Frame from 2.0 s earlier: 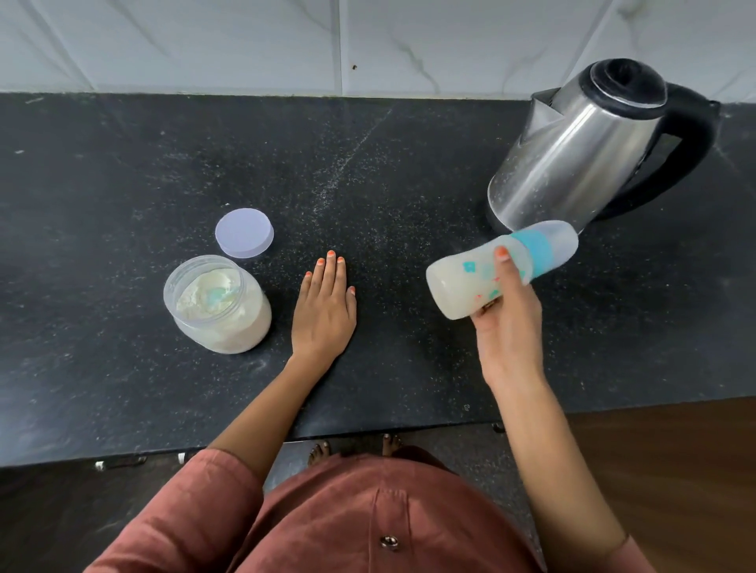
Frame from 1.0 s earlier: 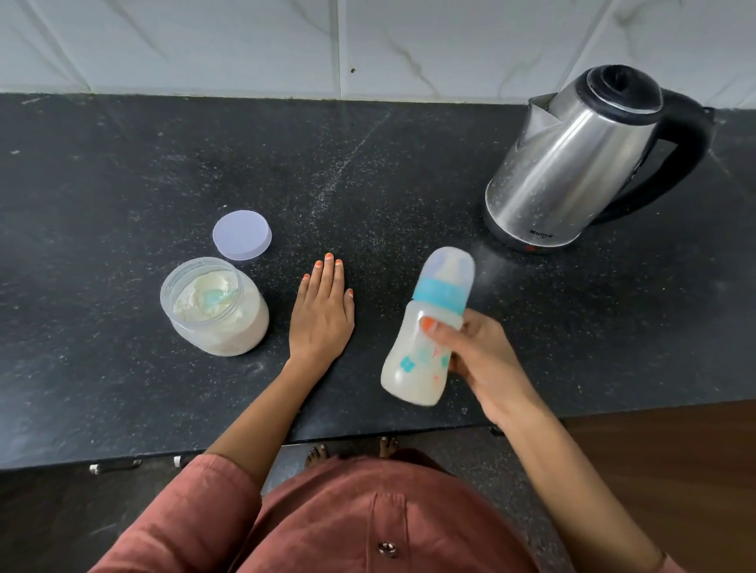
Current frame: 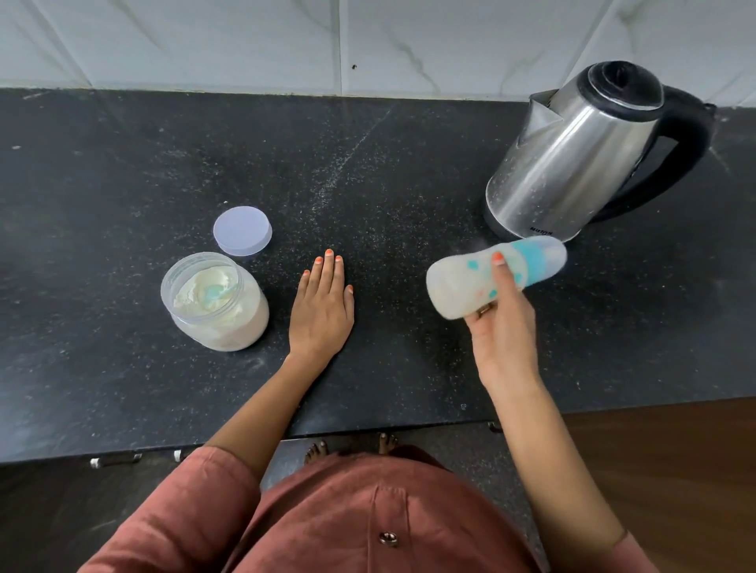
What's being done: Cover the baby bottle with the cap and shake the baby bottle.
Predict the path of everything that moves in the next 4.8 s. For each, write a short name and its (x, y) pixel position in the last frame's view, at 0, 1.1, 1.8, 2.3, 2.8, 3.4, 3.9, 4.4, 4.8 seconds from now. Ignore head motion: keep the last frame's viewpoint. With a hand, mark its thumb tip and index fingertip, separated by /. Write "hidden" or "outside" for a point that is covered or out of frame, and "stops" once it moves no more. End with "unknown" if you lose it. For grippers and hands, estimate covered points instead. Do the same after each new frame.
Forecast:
baby bottle with blue collar and clear cap: (495, 275) (474, 285) (476, 283) (457, 296) (436, 304) (494, 277) (430, 314) (478, 283) (488, 276)
right hand: (492, 260)/(490, 251) (481, 272)/(469, 260) (450, 295)/(451, 261) (438, 325)/(445, 288) (427, 326)/(429, 291) (485, 274)/(485, 256) (412, 331)/(419, 301) (468, 283)/(467, 262) (479, 274)/(476, 252)

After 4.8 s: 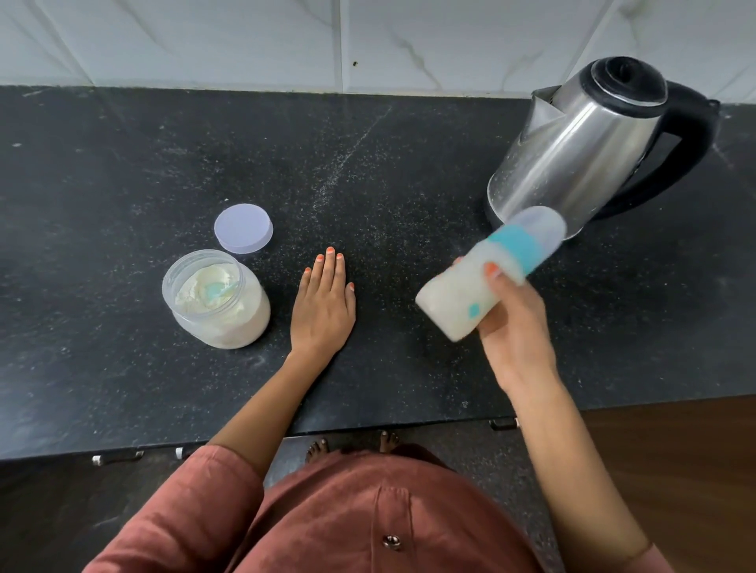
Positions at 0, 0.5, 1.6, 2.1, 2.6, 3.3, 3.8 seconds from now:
baby bottle with blue collar and clear cap: (490, 273) (496, 270) (489, 264) (490, 275) (423, 321) (471, 282) (425, 322)
right hand: (481, 271)/(478, 249) (487, 267)/(486, 246) (478, 254)/(479, 237) (482, 263)/(482, 248) (404, 332)/(412, 304) (466, 277)/(460, 260) (406, 334)/(414, 305)

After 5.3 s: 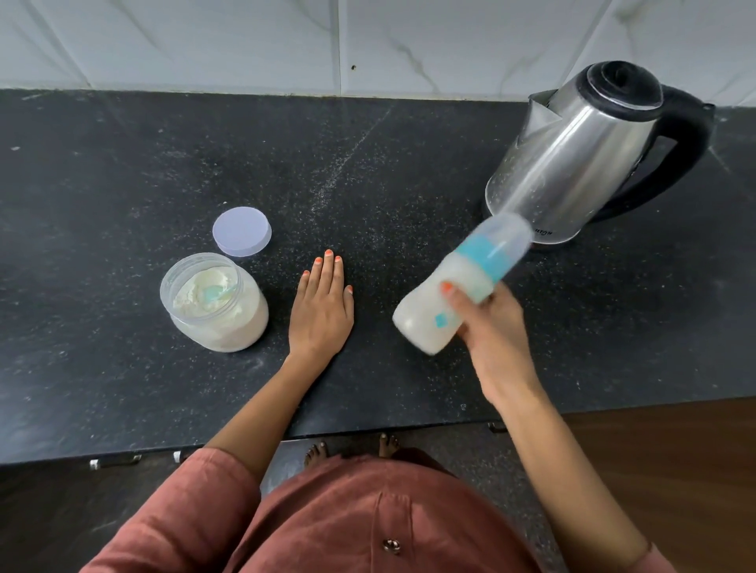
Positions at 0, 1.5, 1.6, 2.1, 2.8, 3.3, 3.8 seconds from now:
baby bottle with blue collar and clear cap: (463, 284) (496, 268) (468, 282) (425, 322) (480, 276) (428, 308) (437, 309)
right hand: (445, 292)/(454, 260) (487, 261)/(489, 245) (462, 280)/(463, 259) (421, 329)/(420, 304) (474, 267)/(474, 254) (421, 309)/(423, 288) (436, 313)/(431, 291)

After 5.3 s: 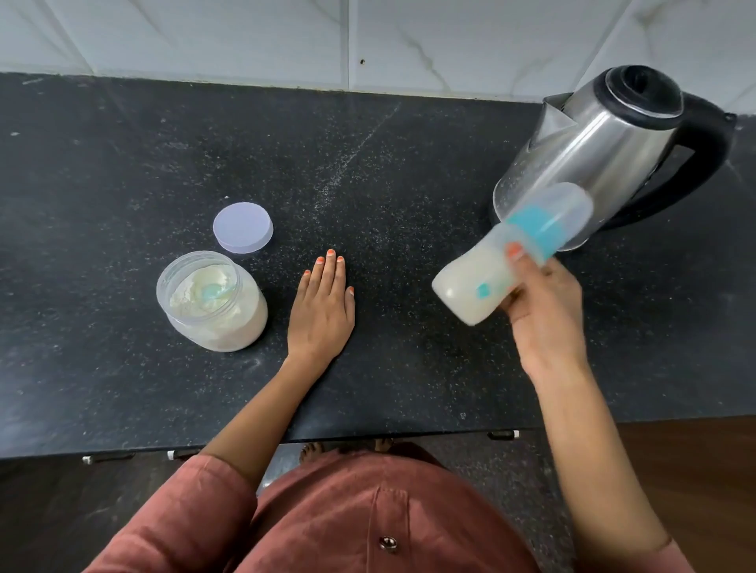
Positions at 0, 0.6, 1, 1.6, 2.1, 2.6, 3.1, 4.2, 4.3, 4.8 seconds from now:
baby bottle with blue collar and clear cap: (513, 253) (449, 304) (438, 322) (498, 273) (431, 319) (444, 301) (446, 258) (431, 178) stops
right hand: (515, 247)/(513, 228) (454, 297)/(445, 286) (439, 321)/(431, 302) (500, 259)/(495, 247) (420, 322)/(425, 299) (431, 304)/(437, 281) (426, 264)/(445, 242) (406, 194)/(444, 164) (408, 198)/(446, 168) (406, 231)/(421, 214)

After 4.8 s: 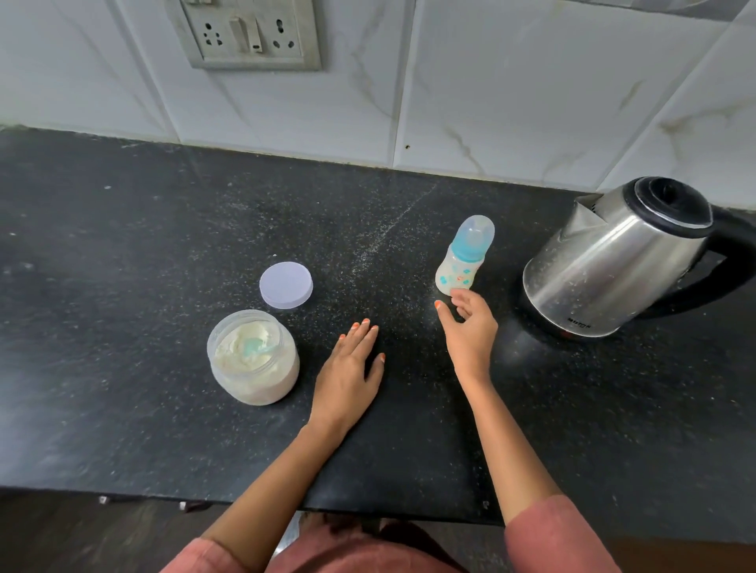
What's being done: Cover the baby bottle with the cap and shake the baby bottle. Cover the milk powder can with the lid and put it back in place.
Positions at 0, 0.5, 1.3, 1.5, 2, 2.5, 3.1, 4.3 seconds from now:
clear milk powder jar: (254, 358) (254, 358) (248, 352) (248, 352) (241, 361) stops
round lavender lid: (286, 285) (286, 285) (278, 282) (276, 267) (240, 341) stops
left hand: (380, 348)/(375, 317) (286, 324)/(279, 283) (264, 386)/(251, 312) (263, 386)/(251, 313) (262, 390)/(240, 314) stops
right hand: (437, 304)/(452, 289) (317, 291)/(324, 276) (267, 301)/(270, 255) (262, 287)/(262, 237) (240, 375)/(212, 307) (219, 374)/(219, 304) (233, 374)/(212, 313) (208, 361)/(217, 311)

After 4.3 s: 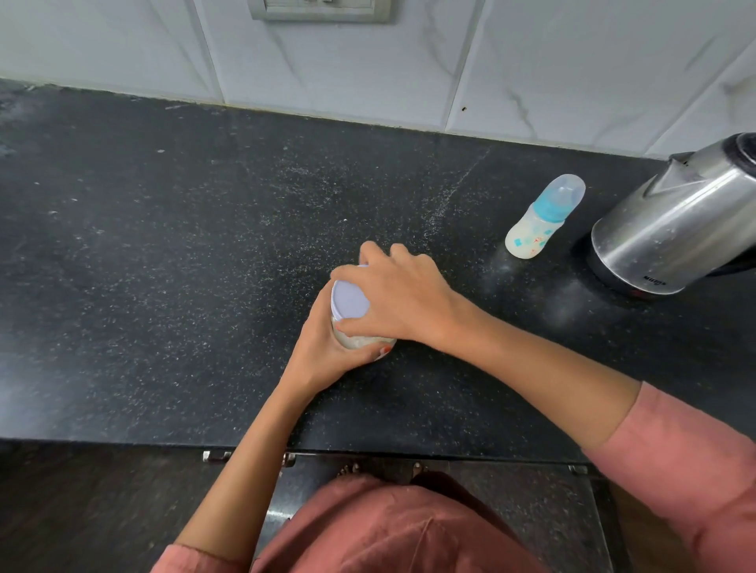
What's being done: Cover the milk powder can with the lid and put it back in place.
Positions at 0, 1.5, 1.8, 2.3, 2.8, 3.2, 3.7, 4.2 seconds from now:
clear milk powder jar: (361, 320) (361, 320) (360, 321) (366, 320) (369, 316) (398, 262) (406, 200) (405, 199)
round lavender lid: (363, 300) (365, 300) (366, 299) (378, 293) (380, 289) (413, 223) (421, 156) (418, 159)
left hand: (389, 346)/(360, 275) (389, 346)/(363, 275) (390, 348)/(363, 280) (383, 362)/(353, 273) (371, 353)/(349, 282) (398, 293)/(378, 232) (406, 228)/(393, 178) (398, 219)/(380, 175)
right hand: (338, 316)/(334, 269) (354, 335)/(324, 281) (337, 322)/(325, 290) (353, 329)/(348, 250) (362, 366)/(381, 283) (388, 303)/(405, 235) (403, 233)/(417, 180) (407, 227)/(423, 182)

